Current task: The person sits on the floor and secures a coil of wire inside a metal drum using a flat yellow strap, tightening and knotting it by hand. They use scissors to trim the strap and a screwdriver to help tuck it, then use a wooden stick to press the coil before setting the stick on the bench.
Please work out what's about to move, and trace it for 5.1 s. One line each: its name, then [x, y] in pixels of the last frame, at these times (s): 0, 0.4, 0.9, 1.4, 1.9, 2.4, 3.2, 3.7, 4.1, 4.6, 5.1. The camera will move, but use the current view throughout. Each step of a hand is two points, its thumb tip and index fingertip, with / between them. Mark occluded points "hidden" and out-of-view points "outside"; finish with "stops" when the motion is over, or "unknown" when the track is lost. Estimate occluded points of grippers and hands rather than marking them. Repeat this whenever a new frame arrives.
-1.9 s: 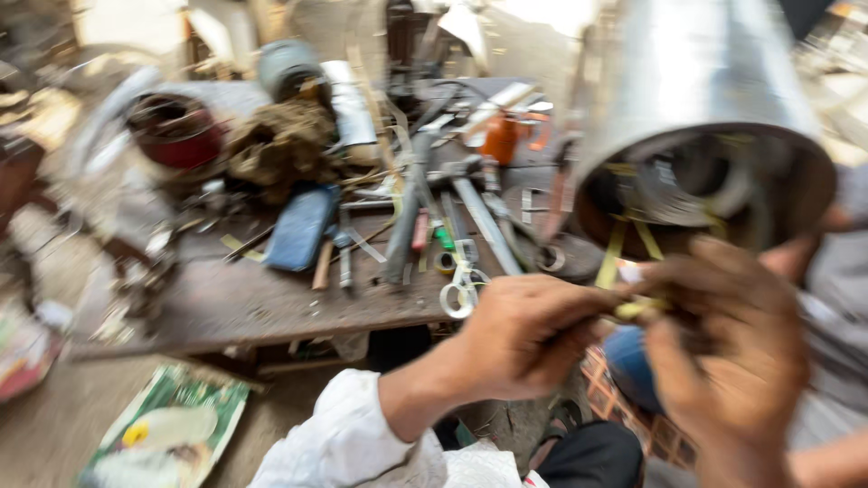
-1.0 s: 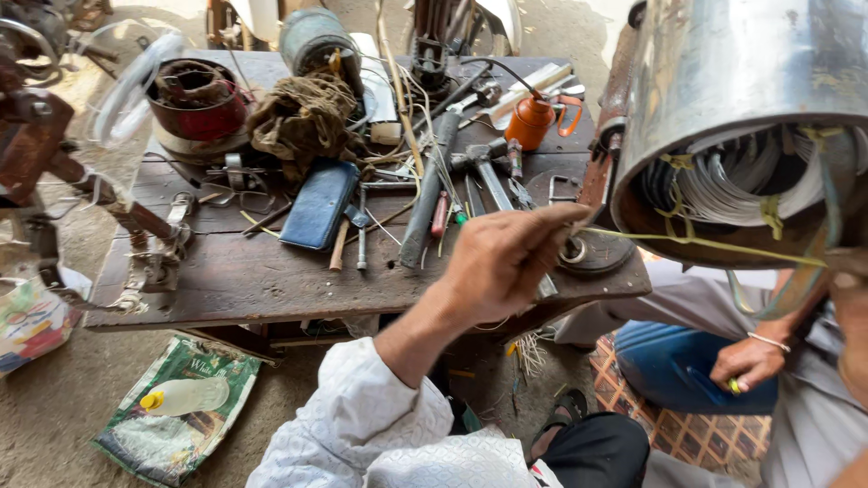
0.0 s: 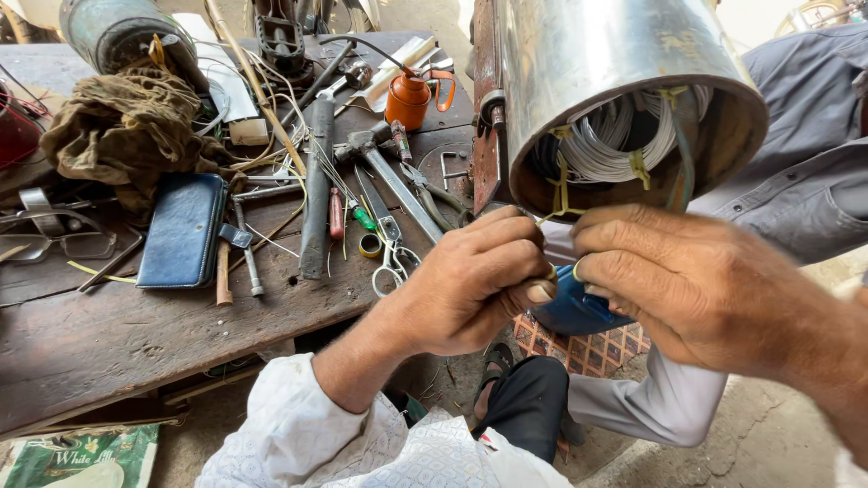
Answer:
flat yellow strap: [563, 213] [551, 214] [543, 227] [615, 227] [561, 266] [563, 259] [619, 243] [568, 212] [564, 197] [560, 209] [557, 236]
left hand: [552, 298]/[536, 283] [563, 326]/[570, 300] [555, 342]/[552, 318] [545, 326]/[580, 283] [539, 264]/[556, 232] [553, 271]/[558, 211] [505, 283]/[505, 268] [562, 315]/[565, 287] [566, 312]/[568, 279] [581, 320]/[563, 293] [586, 346]/[560, 327]
right hand: [616, 293]/[591, 262] [614, 206]/[601, 179] [597, 202]/[593, 177] [661, 274]/[655, 267] [555, 295]/[560, 279] [553, 281]/[577, 274] [764, 302]/[736, 293] [613, 214]/[602, 188] [615, 181]/[627, 168] [638, 191]/[634, 177] [642, 191]/[633, 168]

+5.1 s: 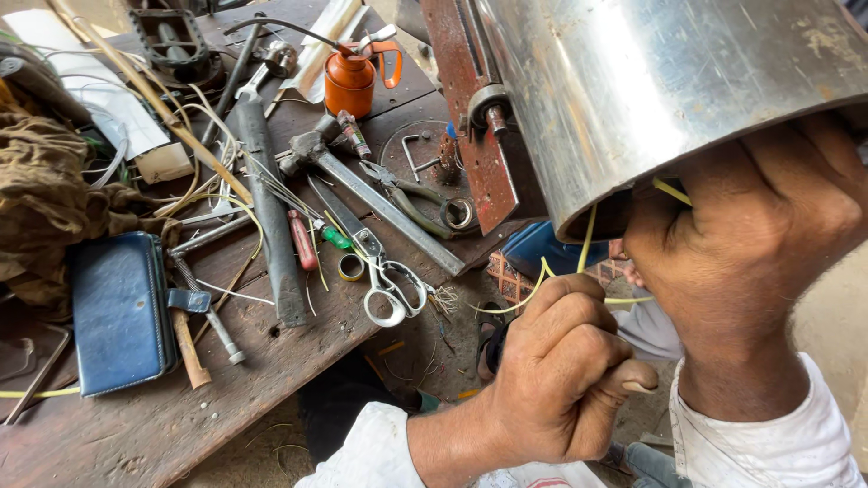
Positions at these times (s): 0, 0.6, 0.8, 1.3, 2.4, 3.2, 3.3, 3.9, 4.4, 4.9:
flat yellow strap: [586, 244] [641, 218] [530, 295] [558, 309] [630, 195] [630, 195] [630, 195] [606, 269] [733, 319] [718, 308]
large metal scissors: [370, 255] [370, 255] [370, 255] [370, 255] [479, 324] [564, 352] [580, 359] [630, 363] [564, 384] [584, 361]
metal drum with wire coil: [678, 88] [678, 88] [678, 88] [678, 88] [678, 88] [587, 97] [585, 106] [600, 110] stops
left hand: [652, 376]/[618, 359] [500, 364]/[488, 361] [457, 388]/[444, 347] [559, 372]/[508, 316] [669, 223]/[686, 131] [493, 126]/[472, 60] [484, 136]/[467, 77] [578, 293]/[566, 292] [567, 301]/[547, 338] [524, 297]/[510, 339]
right hand: [680, 176]/[671, 153] [644, 263]/[692, 232] [659, 352]/[652, 258] [397, 343]/[397, 336] [434, 343]/[450, 336] [526, 400]/[517, 392] [543, 408]/[528, 397] [614, 438]/[556, 395] [560, 416]/[504, 410] [592, 423]/[498, 423]

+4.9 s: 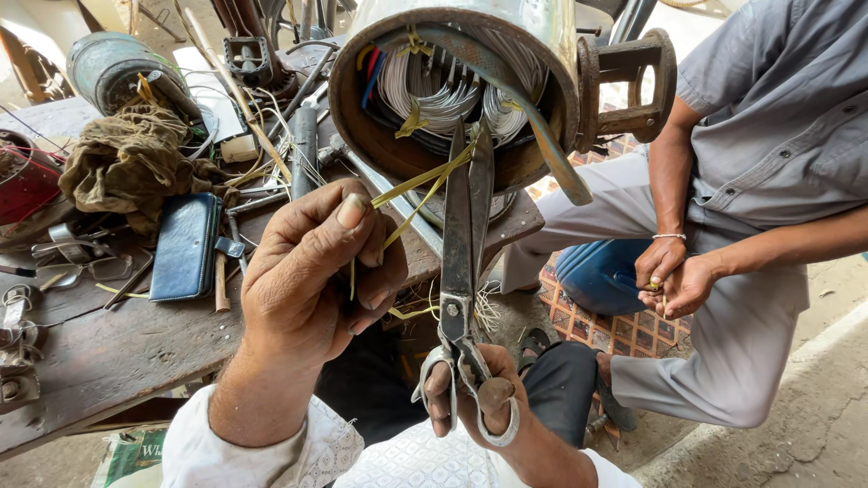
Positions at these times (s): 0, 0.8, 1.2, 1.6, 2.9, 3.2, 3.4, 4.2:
flat yellow strap: [407, 190] [273, 206] [398, 318] [369, 302] [388, 342] [379, 335] [304, 303] [394, 316]
large metal scissors: [457, 305] [445, 366] [436, 304] [389, 266] [381, 234] stops
left hand: [343, 204]/[357, 251] [261, 256]/[284, 274] [394, 355]/[389, 366] [364, 280]/[360, 284] [412, 367]/[408, 366] [396, 360]/[394, 360] [336, 312]/[343, 315] [396, 351]/[391, 345]
right hand: [504, 394]/[434, 388] [460, 428]/[458, 415] [451, 341]/[460, 359] [390, 270]/[406, 266] [519, 431]/[518, 426] [494, 439]/[497, 434] [472, 427]/[476, 418] [439, 410]/[441, 402]

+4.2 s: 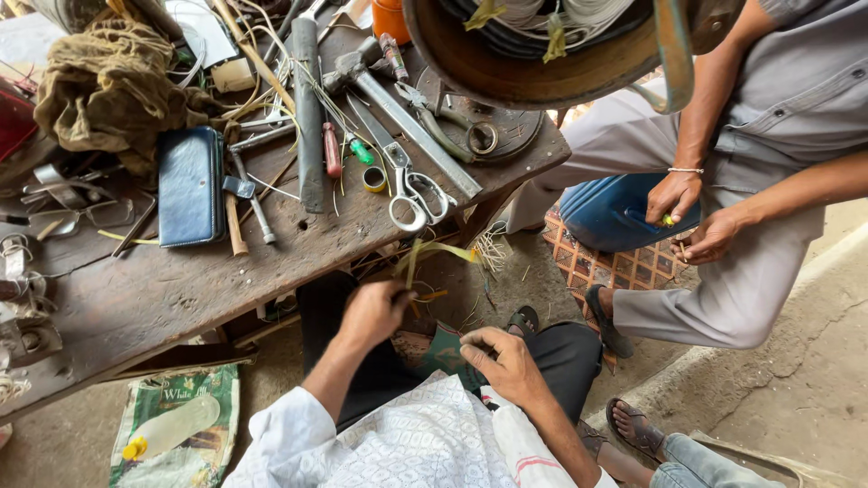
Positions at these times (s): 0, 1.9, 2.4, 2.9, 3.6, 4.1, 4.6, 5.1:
long wooden stick: [255, 57] [255, 57] [255, 57] [255, 57] [255, 57] [255, 57] [255, 57] outside
metal drum with wire coil: [556, 34] hidden hidden outside stops
flat grey cable: [674, 61] [563, 110] [531, 119] [540, 107] stops
right hand: [466, 349]/[467, 341] [557, 168]/[528, 188] [524, 170]/[495, 184] [561, 198]/[587, 181] [479, 238]/[495, 227] [420, 307]/[418, 293] [476, 348]/[474, 338] [522, 357]/[519, 351]

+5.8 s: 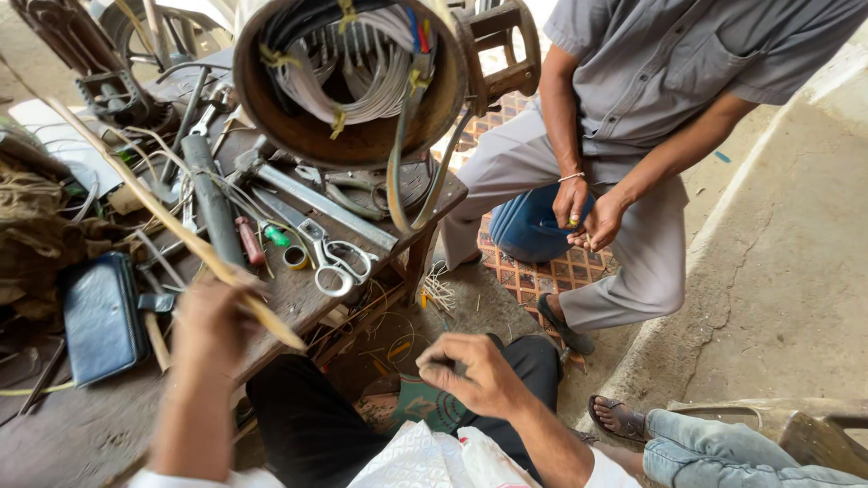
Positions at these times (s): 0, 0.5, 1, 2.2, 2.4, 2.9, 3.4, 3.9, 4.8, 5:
long wooden stick: [176, 228] [556, 210] [491, 329] [549, 247] [545, 265] [553, 281] [606, 224] [584, 249] [621, 276] [605, 247]
metal drum with wire coil: [353, 75] [353, 75] [359, 67] [418, 80] [426, 75] [454, 83] [457, 82] [455, 82] [443, 88] [437, 81]
left hand: [245, 273]/[246, 268] [380, 370]/[367, 345] [273, 68]/outside [338, 142]/[286, 31] [343, 151]/[281, 41] [388, 152]/[335, 47] [395, 154]/[333, 52] [403, 144]/[335, 44] [391, 140]/[317, 68] [385, 139]/[309, 65]
right hand: [422, 372]/[422, 361] [397, 349]/[381, 341] [578, 422]/[536, 370] [623, 252]/[574, 239] [597, 275]/[559, 257] [596, 345]/[529, 306] [641, 226]/[599, 225] [565, 224]/[545, 219] [592, 265]/[565, 257] [590, 233]/[564, 230]

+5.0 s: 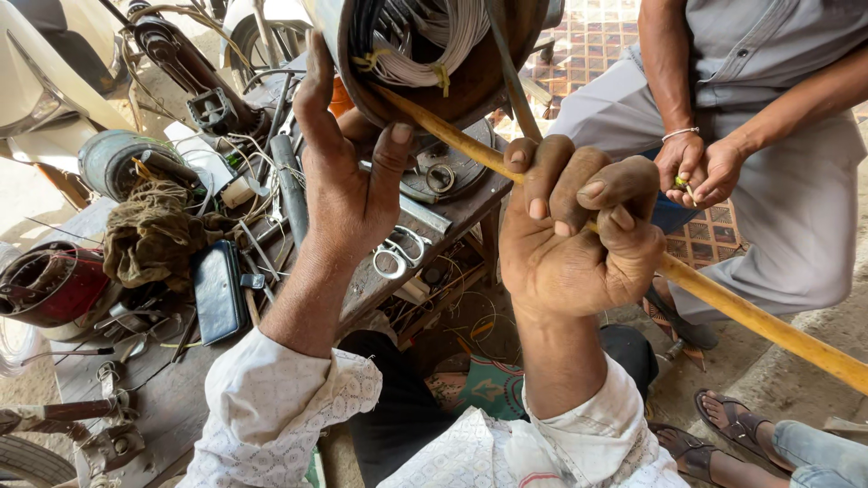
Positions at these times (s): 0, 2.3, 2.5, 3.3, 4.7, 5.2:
long wooden stick: [617, 237] [701, 169] [644, 182] hidden hidden [600, 208]
metal drum with wire coil: [434, 52] [422, 87] [416, 91] [415, 87] hidden hidden
left hand: [397, 123]/[309, 59] [318, 83]/[314, 73] [317, 81]/[312, 74] [331, 74]/[321, 73] unknown
right hand: [624, 215]/[587, 213] [728, 166]/[644, 141] [696, 199]/[628, 161] unknown

